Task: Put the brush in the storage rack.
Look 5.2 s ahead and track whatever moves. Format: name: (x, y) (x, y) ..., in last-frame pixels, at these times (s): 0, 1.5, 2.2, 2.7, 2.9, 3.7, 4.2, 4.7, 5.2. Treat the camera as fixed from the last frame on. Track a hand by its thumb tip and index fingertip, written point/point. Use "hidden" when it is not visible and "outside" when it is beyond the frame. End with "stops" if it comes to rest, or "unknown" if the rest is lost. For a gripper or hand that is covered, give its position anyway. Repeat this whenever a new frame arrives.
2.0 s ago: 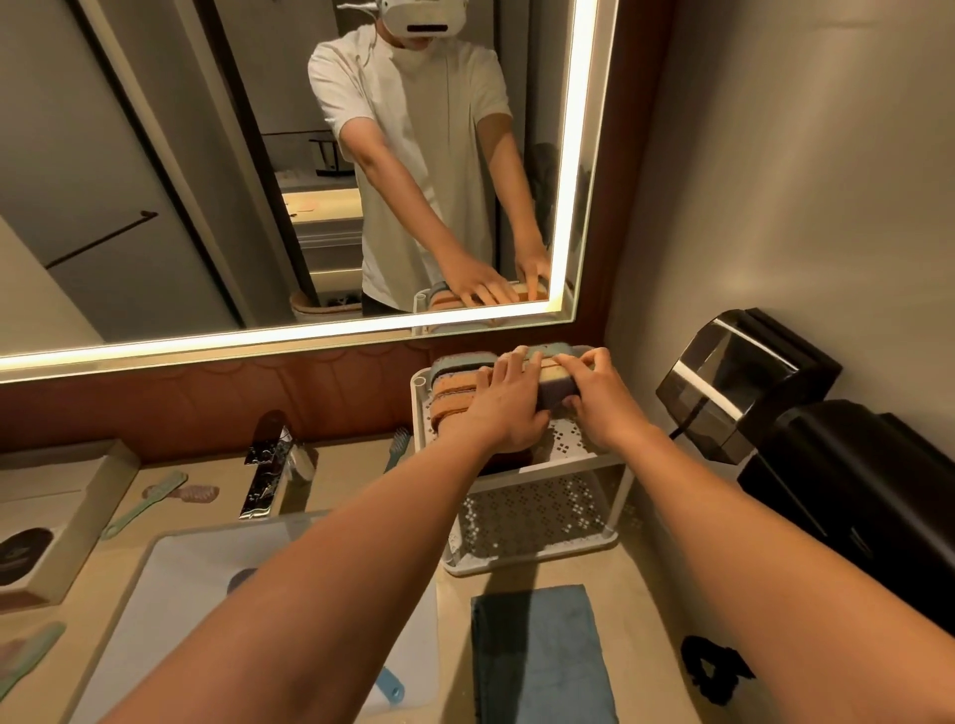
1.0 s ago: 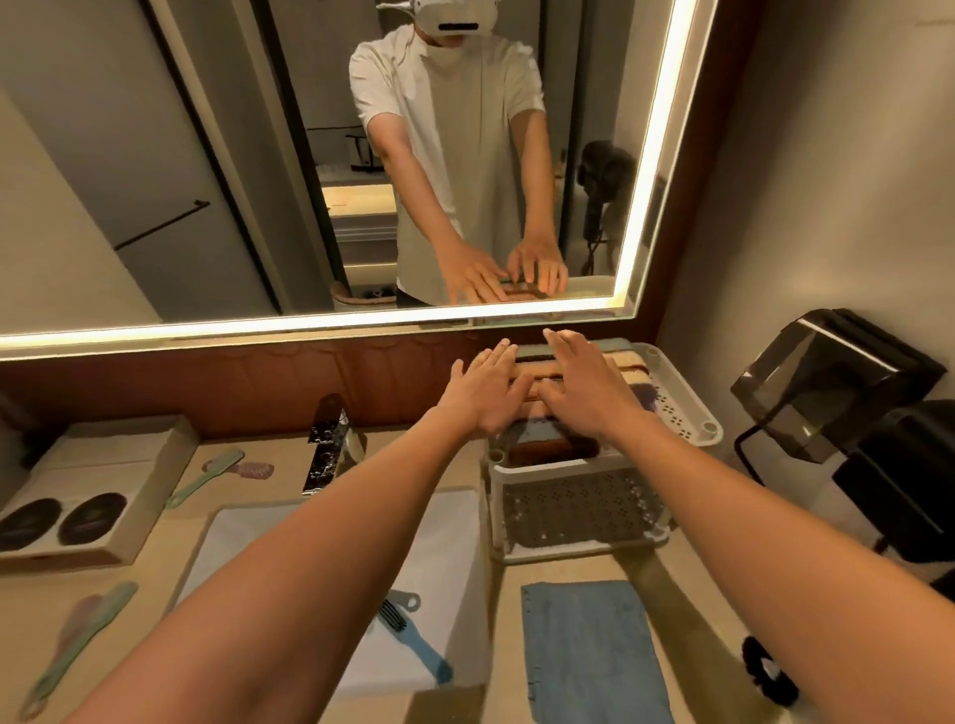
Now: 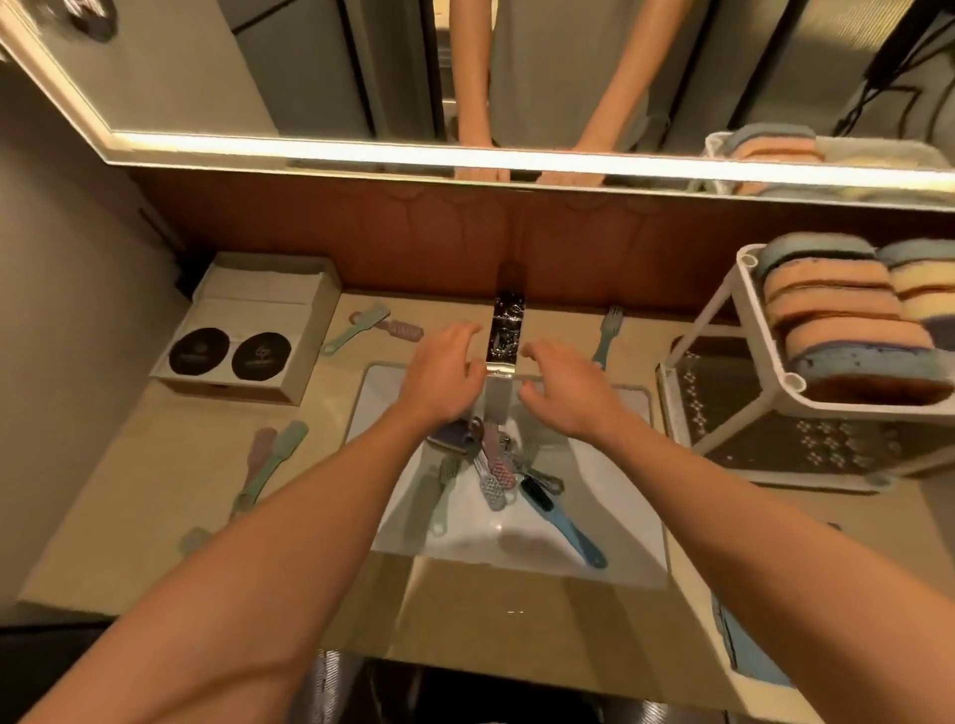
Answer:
purple and yellow sponge: (452, 436) (444, 431) (457, 434) (515, 409) (533, 403) (631, 279) (898, 261) outside outside
left hand: (479, 355)/(478, 325) (443, 445)/(433, 415) (435, 433)/(438, 419) (480, 416)/(496, 412) (510, 415)/(525, 414) (621, 281)/(606, 235) (914, 265)/(895, 246) outside outside
right hand: (524, 383)/(525, 356) (441, 445)/(449, 421) (460, 455)/(470, 411) (535, 385)/(528, 403) (547, 383)/(546, 406) (675, 289)/(692, 252) outside outside outside

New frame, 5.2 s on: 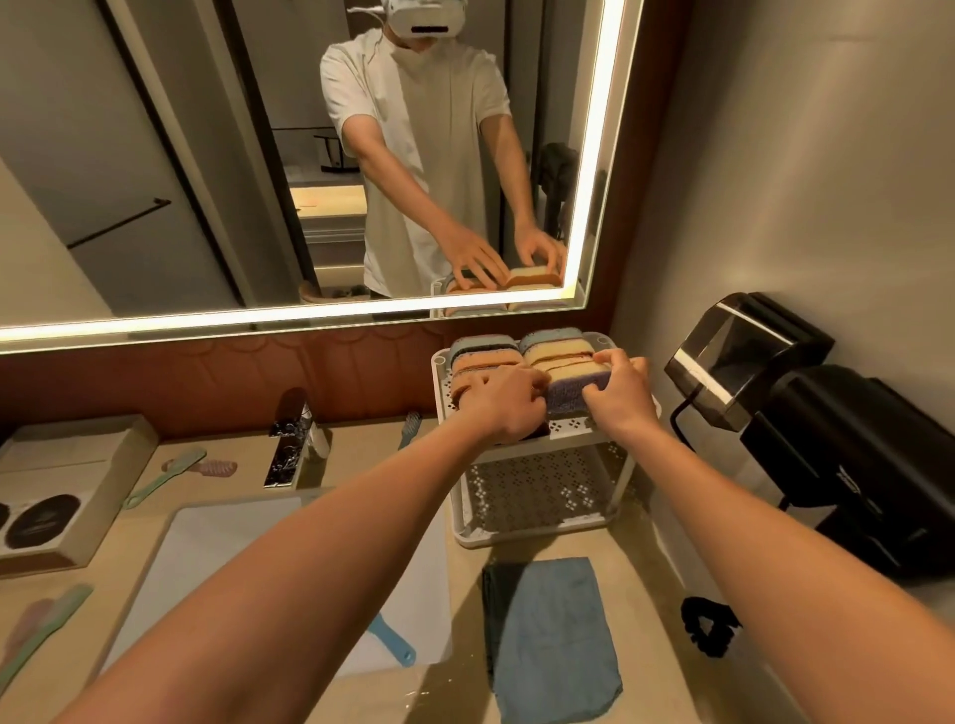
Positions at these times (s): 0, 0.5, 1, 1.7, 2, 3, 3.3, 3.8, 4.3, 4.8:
small pink brush: (302, 591) (302, 591) (302, 591) (302, 591) (302, 591) (302, 591) (278, 584) (275, 581) (307, 569) (342, 557)
small gray-green brush: (304, 613) (304, 613) (304, 613) (304, 613) (304, 613) (304, 613) (308, 618) (313, 613) (319, 608) (364, 579)
left hand: (545, 401)/(553, 393) (551, 407)/(548, 401) (483, 373)/(483, 337) (351, 453)/(362, 415) (343, 503)/(355, 467) (286, 621)/(299, 597) (293, 621)/(306, 604) (301, 607)/(316, 591) (314, 596)/(321, 567) (344, 567)/(352, 527)
right hand: (591, 383)/(596, 357) (585, 395)/(593, 367) (510, 363)/(510, 329) (364, 447)/(364, 416) (362, 490)/(363, 460) (317, 626)/(324, 607) (305, 624)/(313, 603) (305, 609)/(312, 603) (312, 618)/(318, 606) (345, 587)/(365, 560)

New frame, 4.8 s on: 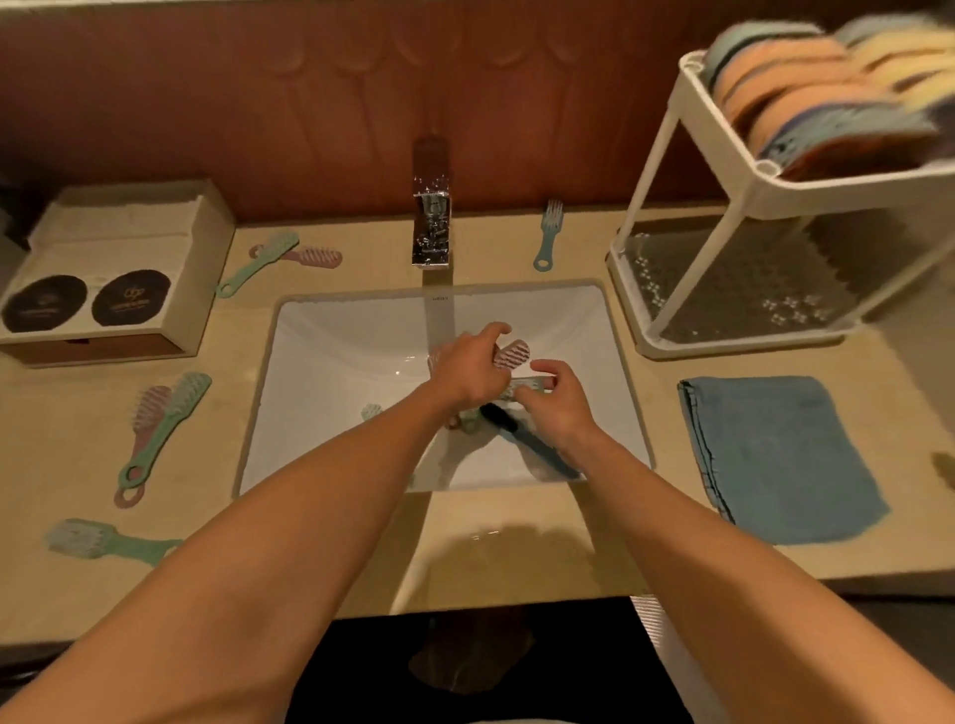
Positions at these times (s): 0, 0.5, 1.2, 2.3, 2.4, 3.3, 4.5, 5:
small pink brush: (507, 358) (588, 321) (610, 305) (649, 270) (646, 267) (671, 253) stops
small gray-green brush: (527, 387) (631, 358) (717, 306) (731, 309) (735, 310) (686, 279) (675, 271) (675, 271)
left hand: (508, 370)/(511, 328) (602, 295)/(590, 263) (595, 262)/(575, 256) (648, 269)/(641, 260) (646, 268)/(640, 258) (656, 322)/(653, 274) (655, 293)/(656, 271) (612, 351)/(612, 313)
right hand: (515, 391)/(532, 365) (651, 337)/(662, 326) (729, 300)/(721, 293) (680, 297)/(676, 270) (670, 300)/(674, 271) (656, 301)/(665, 289) (685, 317)/(679, 319) (665, 353)/(665, 340)

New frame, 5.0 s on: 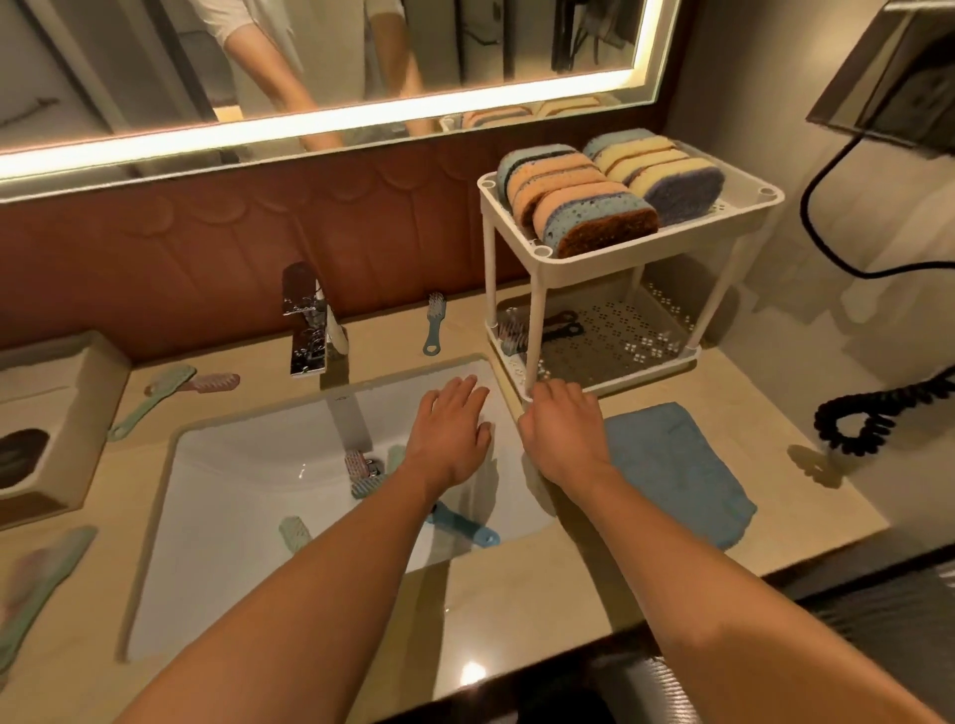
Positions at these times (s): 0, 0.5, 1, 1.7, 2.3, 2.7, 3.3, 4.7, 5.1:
small pink brush: (357, 469) (357, 469) (357, 469) (362, 502) (344, 486) (356, 453) (453, 404) (534, 354) (539, 350)
small gray-green brush: (373, 484) (373, 484) (350, 468) (365, 472) (377, 454) (405, 442) (546, 423) (584, 357) (578, 361)
left hand: (489, 416)/(485, 382) (404, 465)/(403, 430) (357, 497)/(359, 470) (330, 481)/(349, 456) (304, 479)/(312, 466) (335, 460)/(329, 441) (437, 404)/(417, 408) (546, 355)/(534, 335) (556, 349)/(543, 338)
right hand: (531, 408)/(534, 396) (436, 454)/(434, 435) (411, 479)/(409, 471) (388, 510)/(387, 497) (406, 483)/(389, 459) (430, 465)/(407, 442) (546, 430)/(516, 406) (574, 381)/(560, 362) (567, 379)/(558, 353)

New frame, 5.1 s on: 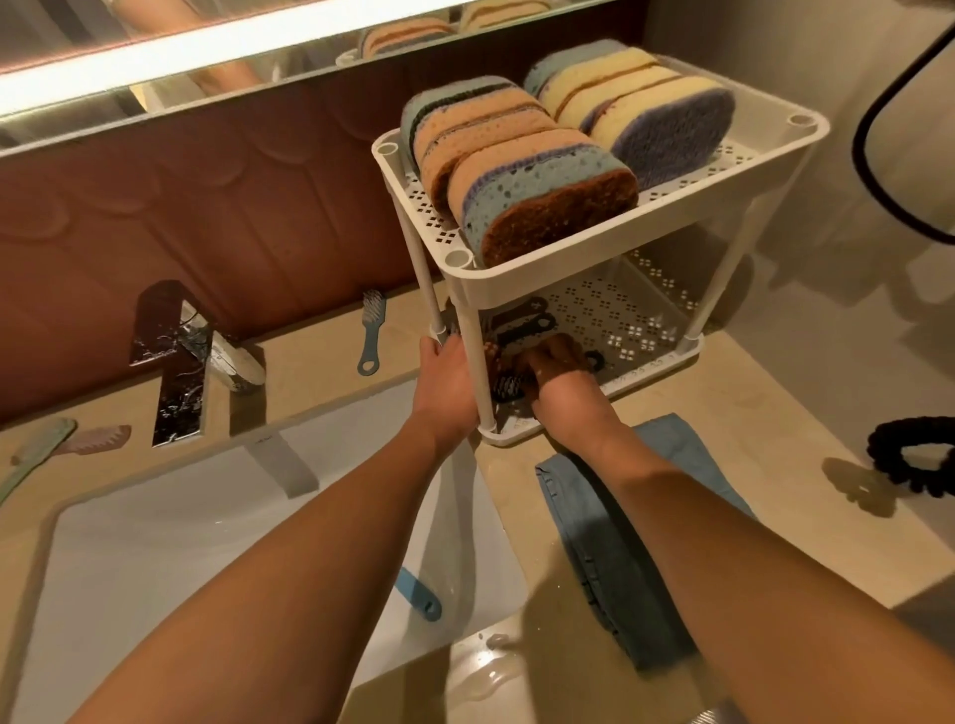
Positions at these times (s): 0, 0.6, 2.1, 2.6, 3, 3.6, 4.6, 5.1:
small pink brush: (500, 358) (526, 346) stops
small mint green brush: (182, 682) (182, 682) (182, 682) (182, 682) (182, 682) (218, 650) (211, 604) (171, 583)
small mint green brush: (322, 551) (322, 551) (322, 551) (322, 551) (322, 551) (318, 512) (312, 534) (319, 528)
left hand: (518, 362)/(501, 346) (520, 370)/(492, 341) (417, 473)/(414, 434) (298, 591)/(296, 547) (208, 610)/(217, 579) (225, 625)/(247, 586) (187, 605)/(204, 586) (164, 583)/(168, 565)
right hand: (538, 391)/(525, 359) (528, 390)/(513, 367) (499, 469)/(492, 451) (381, 554)/(374, 528) (303, 575)/(301, 564) (295, 543)/(302, 513) (306, 547)/(312, 518) (292, 556)/(272, 524)

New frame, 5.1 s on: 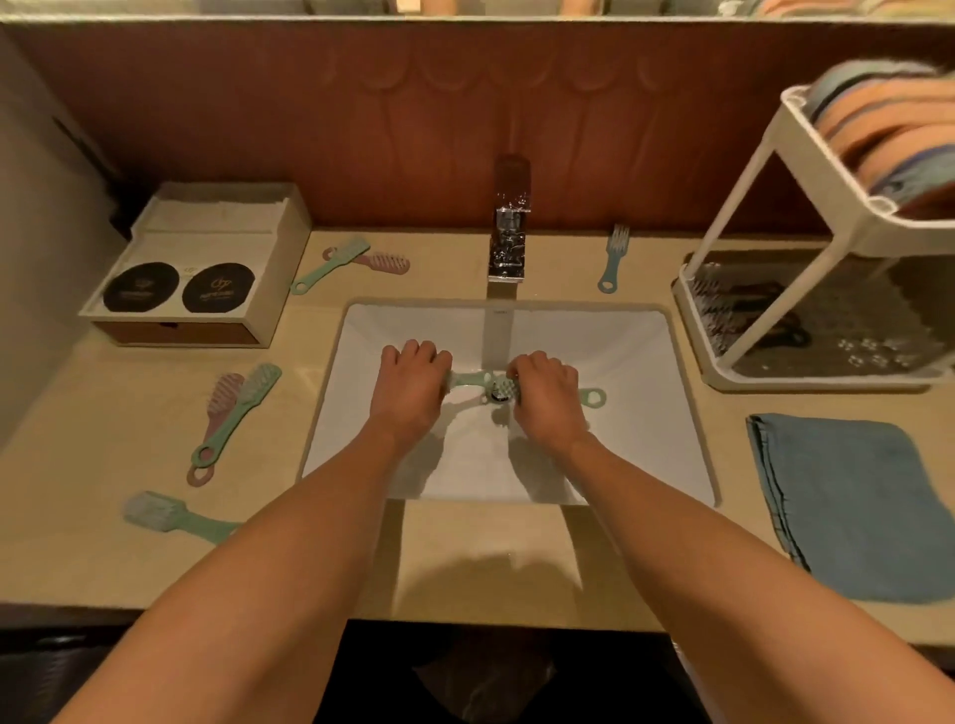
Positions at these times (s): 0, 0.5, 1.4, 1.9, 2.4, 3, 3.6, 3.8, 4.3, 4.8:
small mint green brush: (464, 379) (618, 363) (759, 331) (782, 337) (776, 336) (775, 342) (786, 343) (795, 360) (795, 360) hidden
small mint green brush: (545, 393) (680, 390) (869, 379) (855, 364) (851, 365) (786, 366) (786, 367) (797, 379) (797, 379) hidden
left hand: (431, 382)/(437, 371) (576, 352)/(564, 349) (717, 337)/(708, 325) (740, 353)/(738, 337) (728, 340)/(733, 334) (725, 355)/(731, 343) (735, 365)/(752, 341) (718, 373)/(747, 324) (627, 415)/(640, 365) (422, 440)/(425, 395)
right hand: (523, 404)/(514, 375) (661, 388)/(643, 364) (821, 394)/(797, 350) (809, 376)/(786, 342) (799, 374)/(775, 341) (752, 369)/(733, 354) (756, 369)/(739, 351) (761, 369)/(750, 352) (681, 395)/(676, 388) (467, 440)/(464, 418)

